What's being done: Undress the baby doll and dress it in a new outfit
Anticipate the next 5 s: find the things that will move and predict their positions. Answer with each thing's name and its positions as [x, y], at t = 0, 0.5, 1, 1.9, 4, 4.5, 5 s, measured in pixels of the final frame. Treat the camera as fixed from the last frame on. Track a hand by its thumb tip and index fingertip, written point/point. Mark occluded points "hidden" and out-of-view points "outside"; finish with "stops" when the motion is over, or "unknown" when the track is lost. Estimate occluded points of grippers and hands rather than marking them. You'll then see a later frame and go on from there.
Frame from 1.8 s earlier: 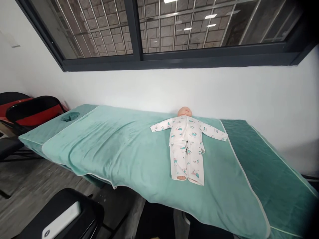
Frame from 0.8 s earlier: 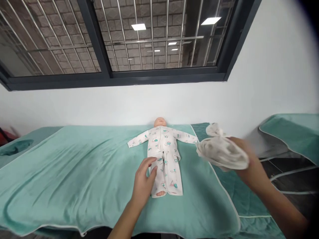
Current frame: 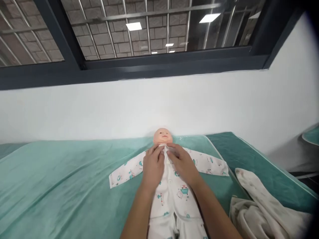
white baby shirt with teal print: [169, 179] [170, 181] [171, 183] [172, 182] [161, 162] stops
left hand: [161, 153]/[164, 147] [162, 153]/[167, 146] [161, 155]/[168, 148] [169, 159]/[179, 155] [140, 152]/[138, 148] [142, 154]/[142, 149] [143, 153]/[143, 149]
right hand: [169, 151]/[166, 146] [172, 152]/[167, 151] [170, 155]/[167, 146] [171, 154]/[172, 139] [182, 153]/[140, 167] unknown

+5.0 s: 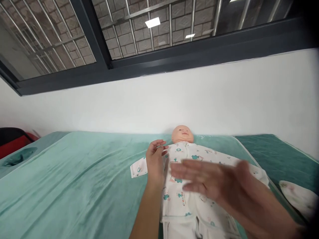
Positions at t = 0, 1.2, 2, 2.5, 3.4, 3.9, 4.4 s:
white baby shirt with teal print: [192, 158] [196, 180] [196, 177] [195, 184] [197, 175] [196, 174] [212, 167]
left hand: [163, 146]/[162, 142] [193, 163]/[193, 158] [186, 159]/[189, 159] [185, 175]/[189, 169] [189, 184]/[193, 182] [188, 186]/[197, 188] [156, 161]/[155, 153]
right hand: [217, 157]/[179, 160] [198, 161]/[198, 167] [197, 157]/[196, 158] [197, 182]/[205, 181] [206, 191]/[200, 189] [205, 184]/[201, 182] [225, 176]/[224, 163]

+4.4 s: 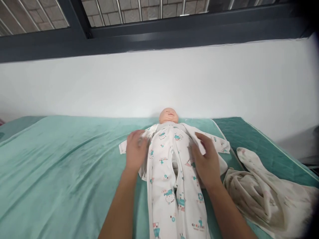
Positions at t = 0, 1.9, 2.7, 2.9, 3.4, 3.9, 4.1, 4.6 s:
baby doll: [172, 146] [172, 146] [170, 149] [173, 149] [184, 148] [174, 150] [175, 144] [175, 144]
white baby shirt with teal print: [188, 136] [145, 160] [143, 158] [145, 156] [152, 155] [149, 161] [147, 163] [194, 133]
left hand: [143, 138]/[142, 132] [145, 137]/[144, 132] [139, 135]/[139, 132] [137, 135]/[138, 132] [134, 139]/[137, 136] [148, 139]/[146, 129] [147, 139]/[144, 130] [153, 135]/[156, 128]
right hand: [198, 144]/[198, 135] [137, 132]/[141, 128] [147, 141]/[148, 138] [147, 138]/[144, 132] [158, 128]/[154, 124] [147, 132]/[147, 127] [184, 125]/[183, 120] [199, 134]/[193, 128]

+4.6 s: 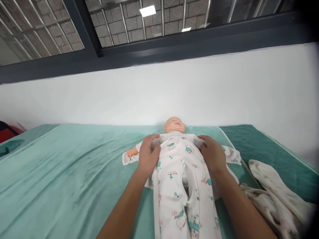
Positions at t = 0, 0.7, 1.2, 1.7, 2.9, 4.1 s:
baby doll: [179, 153] [179, 153] [179, 153] [179, 153] [170, 152] [172, 151]
white baby shirt with teal print: [199, 143] [211, 163] [212, 164] [210, 166] [205, 168] [220, 177]
white baby pants with teal print: [184, 198] [184, 198] [184, 198] [184, 198] [184, 198] [180, 232]
left hand: [156, 144]/[159, 137] [204, 147]/[201, 143] [197, 146]/[201, 141] [200, 150]/[202, 144] [196, 142]/[192, 141] [160, 164]/[154, 171]
right hand: [205, 144]/[199, 137] [216, 143]/[213, 135] [213, 145]/[209, 136] [211, 143]/[210, 136] [202, 137]/[200, 131] [191, 170]/[193, 171]

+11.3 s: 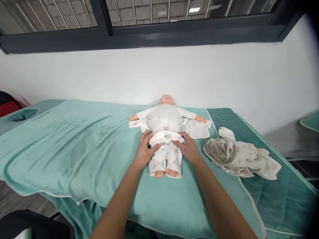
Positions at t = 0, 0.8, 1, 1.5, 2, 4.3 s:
baby doll: [166, 120] [166, 120] [166, 120] [166, 120] [166, 120] [99, 120]
white baby pants with teal print: [166, 153] [166, 159] [165, 158] [162, 185] [140, 175] [126, 160]
left hand: [160, 144]/[155, 140] [165, 176]/[153, 145] [162, 174]/[154, 145] [141, 198]/[145, 183] [43, 236]/[101, 167] [85, 121]/[94, 126]
right hand: [173, 141]/[177, 139] [174, 162]/[175, 156] [170, 178]/[173, 157] [182, 204]/[176, 181] unknown

